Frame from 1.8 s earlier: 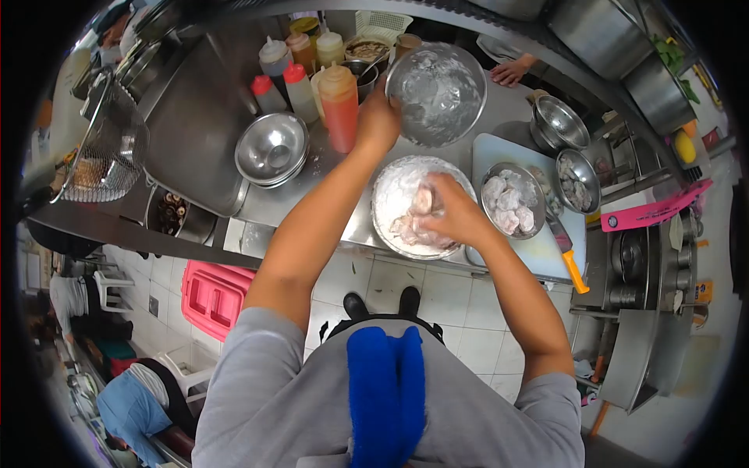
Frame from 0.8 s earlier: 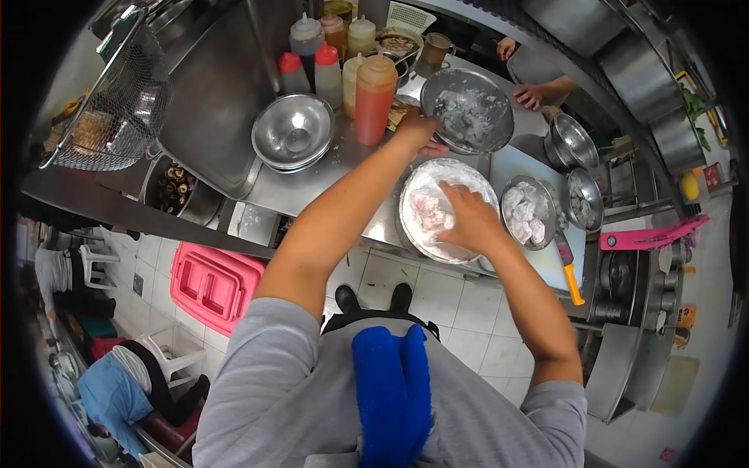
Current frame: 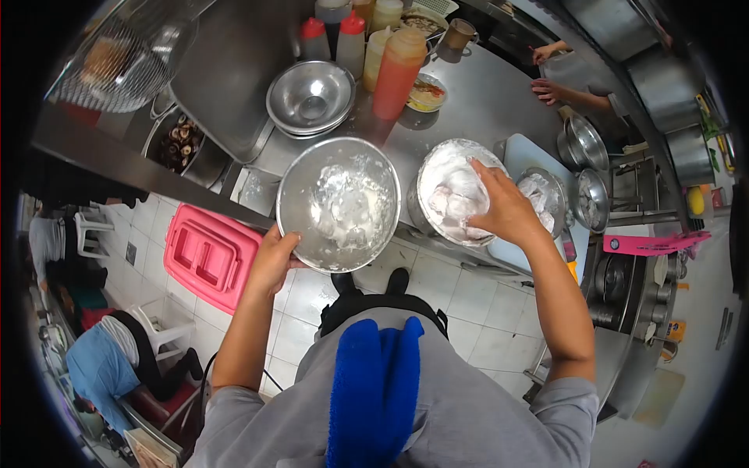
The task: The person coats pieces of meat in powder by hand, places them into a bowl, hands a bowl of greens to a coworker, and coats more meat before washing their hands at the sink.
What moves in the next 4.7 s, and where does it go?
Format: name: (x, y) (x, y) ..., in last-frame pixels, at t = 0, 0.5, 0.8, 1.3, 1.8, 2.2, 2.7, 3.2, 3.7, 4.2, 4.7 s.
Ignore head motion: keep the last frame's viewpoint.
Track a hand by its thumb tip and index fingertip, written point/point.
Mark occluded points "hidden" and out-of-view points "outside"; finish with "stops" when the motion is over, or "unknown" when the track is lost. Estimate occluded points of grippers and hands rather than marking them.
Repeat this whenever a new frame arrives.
steel mixing bowl with powder residue: (339, 204) (380, 287) (400, 318) (404, 329) (409, 329) (410, 325) (420, 318) (413, 317) (413, 311) (377, 301) (465, 304)
powder-coated meat pieces: (463, 199) (457, 205) (471, 204) (465, 209) (461, 204) (541, 188) hidden hidden hidden hidden hidden
left hand: (299, 233)/(304, 219) (361, 328)/(355, 309) (385, 358)/(377, 339) (389, 367)/(381, 349) (395, 369)/(386, 352) (397, 364)/(386, 347) (405, 359)/(393, 341) (402, 358)/(394, 343) (399, 351)/(390, 335) (357, 342)/(345, 321) (416, 281)/(406, 265)
right hand: (471, 221)/(469, 167) (461, 222)/(444, 182) (476, 222)/(459, 178) (471, 223)/(457, 187) (470, 219)/(458, 187) (547, 190)/(542, 166) (471, 236)/(445, 213) (477, 233)/(463, 202) (563, 217)/(559, 192) (501, 269)/(492, 261) (483, 337)/(480, 328)

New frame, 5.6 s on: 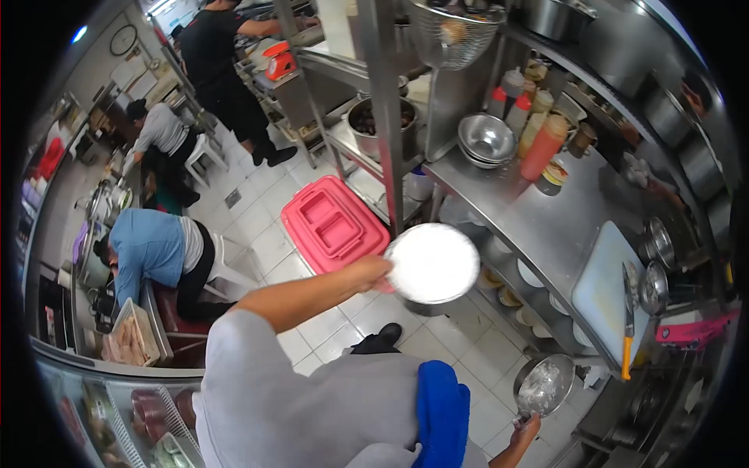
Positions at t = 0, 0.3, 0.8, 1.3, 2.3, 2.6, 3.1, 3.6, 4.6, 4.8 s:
steel mixing bowl with powder residue: (545, 386) (526, 357) (496, 371) (496, 387) outside outside hidden hidden hidden hidden
metal pot of white powder: (432, 266) (345, 232) (358, 175) hidden hidden hidden hidden hidden hidden hidden
left hand: (395, 268)/(400, 270) (326, 251)/(330, 254) (353, 183)/(359, 184) (373, 180)/(378, 180) (520, 369)/(511, 368) (567, 394)/(562, 392) (636, 436)/(632, 436) unknown
right hand: (537, 411)/(532, 407) (533, 389)/(527, 387) (497, 407)/(492, 411) (489, 419)/(485, 424) outside outside unknown

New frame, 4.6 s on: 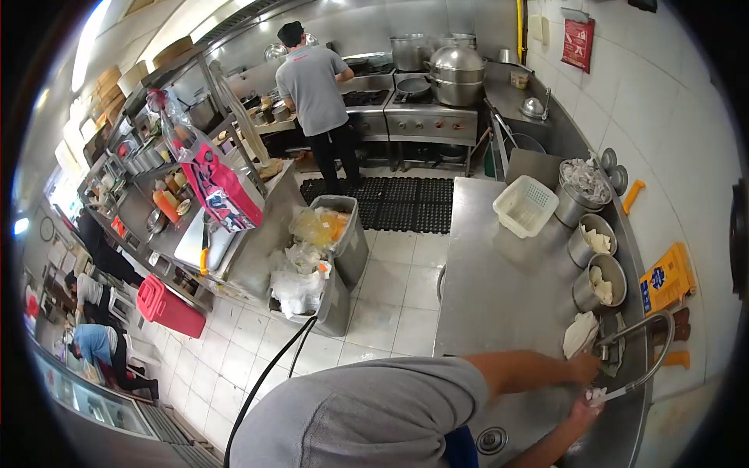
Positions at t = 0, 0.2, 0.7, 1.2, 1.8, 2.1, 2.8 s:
left hand: (594, 379)/(592, 373) (595, 397)/(594, 382) (601, 398)/(600, 378) (582, 411)/(586, 395) (580, 408)/(578, 410) (488, 369)/(492, 364) (188, 341)/(194, 348)
right hand: (602, 398)/(605, 383) (598, 388)/(600, 387) (610, 395)/(607, 380) (587, 403)/(590, 397) (622, 367)/(603, 361) (635, 381)/(628, 366) (341, 321)/(349, 313)

